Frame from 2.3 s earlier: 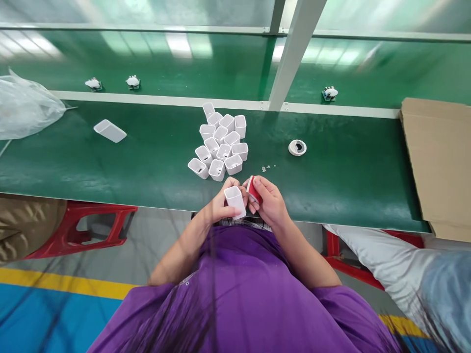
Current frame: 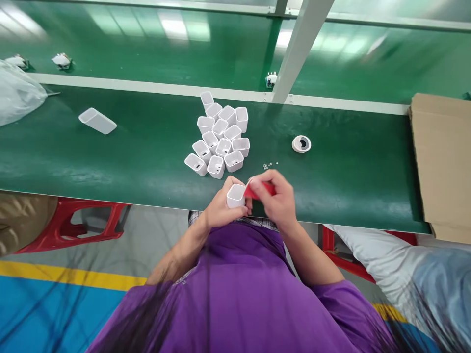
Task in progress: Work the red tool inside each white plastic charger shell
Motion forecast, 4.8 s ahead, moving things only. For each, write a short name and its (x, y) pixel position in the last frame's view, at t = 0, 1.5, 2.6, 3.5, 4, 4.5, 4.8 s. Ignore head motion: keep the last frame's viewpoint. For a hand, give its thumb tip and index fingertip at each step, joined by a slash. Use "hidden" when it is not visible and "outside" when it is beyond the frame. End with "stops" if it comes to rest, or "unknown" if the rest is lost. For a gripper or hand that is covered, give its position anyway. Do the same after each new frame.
flat red tool: (258, 190) (273, 183) (264, 179) (273, 189) (264, 190) (266, 188) (267, 183)
white plastic charger shell: (236, 195) (248, 207) hidden (173, 178) (97, 121) (83, 126) (83, 126)
white plastic charger shell: (196, 165) (196, 165) (196, 165) (196, 165) (196, 165) (196, 165) (189, 175)
left hand: (246, 209)/(240, 191) (251, 208)/(252, 197) unknown
right hand: (251, 178)/(251, 182) (265, 173)/(265, 178) (255, 171)/(258, 176) (265, 177)/(266, 182) (257, 181)/(258, 185) (261, 178)/(259, 183) (260, 180)/(261, 181)

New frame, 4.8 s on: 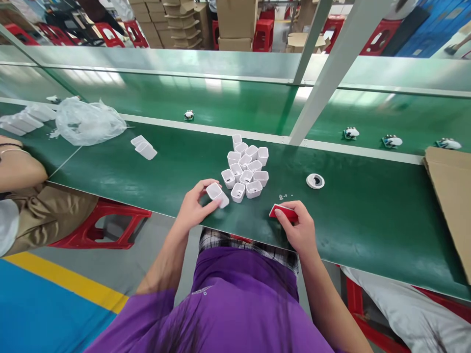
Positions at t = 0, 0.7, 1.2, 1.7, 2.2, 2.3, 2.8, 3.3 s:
flat red tool: (283, 213) (269, 218) (282, 211) (272, 223) (281, 214) (276, 219) (275, 226) (270, 229)
white plastic charger shell: (217, 195) (255, 218) (253, 220) (253, 220) (252, 222) (253, 221) (253, 223) (254, 225)
left hand: (223, 199)/(220, 185) (265, 230)/(262, 213) (261, 231)/(260, 213) (259, 232)/(260, 215) (259, 231)/(258, 213) (260, 232)/(258, 213) (260, 234)/(259, 215) (259, 237)/(262, 219)
right hand: (277, 209)/(278, 210) (261, 213)/(263, 213) (264, 210)/(269, 210) (263, 215)/(269, 216) (268, 210)/(273, 212) (263, 212)/(268, 214) (266, 221)/(268, 219) (258, 225)/(258, 226)

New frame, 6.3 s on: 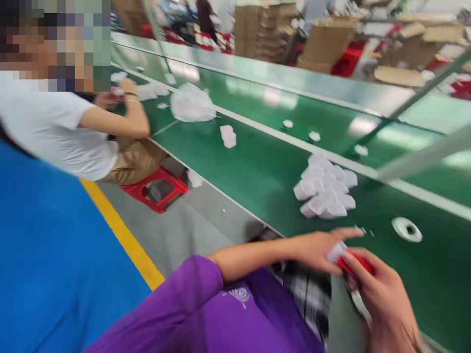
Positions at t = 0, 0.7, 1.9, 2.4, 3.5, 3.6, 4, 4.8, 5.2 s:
flat red tool: hidden (414, 281) (365, 260) (360, 264) (378, 256) (372, 265) (381, 255) (368, 260) (365, 259)
white plastic charger shell: (336, 253) (339, 250) (329, 248) (334, 248) (333, 247) (332, 246) (333, 244) (319, 225) (256, 155)
left hand: (338, 283)/(356, 234) (355, 261)/(341, 238) (326, 260)/(335, 242) (336, 262)/(339, 243) (334, 261)/(336, 245) (336, 261)/(334, 243) (344, 256)/(334, 237) (313, 224)/(316, 215) (260, 161)/(252, 154)

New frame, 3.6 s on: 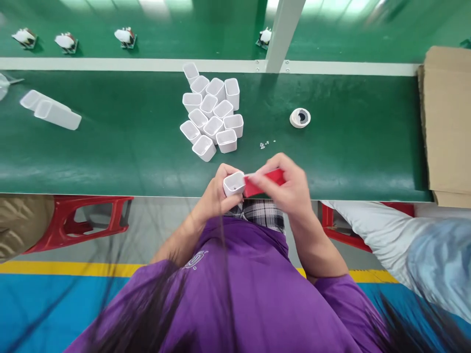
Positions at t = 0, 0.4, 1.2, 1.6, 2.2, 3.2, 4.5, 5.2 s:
flat red tool: (263, 181) (272, 165) (268, 174) (266, 174) (269, 171) (250, 189) (245, 190) (257, 188)
white plastic charger shell: (234, 183) (228, 185) (189, 184) (98, 124) (69, 113) stops
white plastic charger shell: (191, 131) (191, 131) (191, 131) (191, 131) (191, 133) (240, 177) (239, 178) (234, 180)
left hand: (244, 192)/(238, 177) (239, 190)/(234, 173) (178, 189)/(194, 169) (114, 130)/(91, 125) (191, 144)/(183, 124) (249, 186)/(248, 177) (243, 184)/(241, 175) (245, 186)/(245, 177)
right hand: (249, 167)/(259, 172) (259, 156)/(266, 163) (259, 166)/(262, 169) (257, 167)/(262, 170) (261, 163)/(265, 166) (240, 189)/(245, 181) (234, 189)/(246, 183) (248, 187)/(253, 175)

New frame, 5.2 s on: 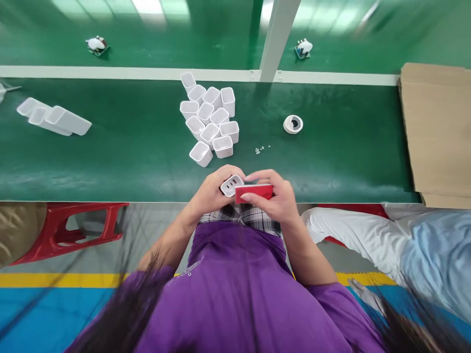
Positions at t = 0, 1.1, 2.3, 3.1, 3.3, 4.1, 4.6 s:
flat red tool: (254, 193) (237, 195) (248, 192) (242, 199) (264, 183) stops
white plastic charger shell: (232, 185) (212, 178) (228, 200) (234, 193) (242, 198) (236, 190) (199, 192)
left hand: (242, 191)/(243, 183) (223, 192)/(221, 164) (235, 208)/(234, 194) (241, 200)/(237, 193) (241, 200)/(239, 193) (249, 193)/(234, 185) (191, 185)/(219, 179)
right hand: (245, 192)/(250, 181) (228, 193)/(231, 187) (236, 182)/(246, 181) (238, 185)/(248, 184) (246, 175)/(255, 177) (259, 174)/(265, 175) (259, 175)/(264, 176)

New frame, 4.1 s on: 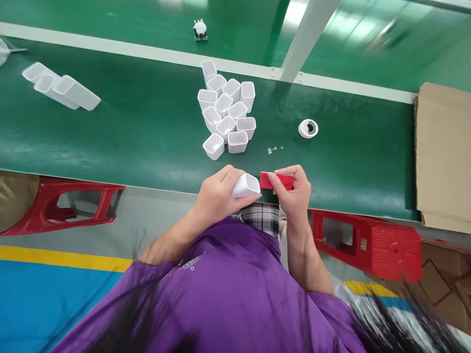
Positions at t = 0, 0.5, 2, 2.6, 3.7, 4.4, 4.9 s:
flat red tool: (277, 181) (275, 181) (279, 182) (268, 187) (267, 186) (257, 187) (257, 191)
white plastic charger shell: (246, 186) (213, 184) (85, 93) stops
white plastic charger shell: (214, 146) (214, 146) (230, 172) (240, 186) stops
left hand: (258, 191)/(244, 181) (206, 176)/(230, 173) (237, 177)/(234, 161) (248, 199)/(243, 185) (254, 203)/(257, 171) stops
right hand: (270, 173)/(275, 175) (269, 174)/(273, 175) (269, 176)/(275, 176) (259, 174)/(267, 175) (254, 186)/(260, 180) (242, 185)/(246, 183) (241, 188)/(247, 189)

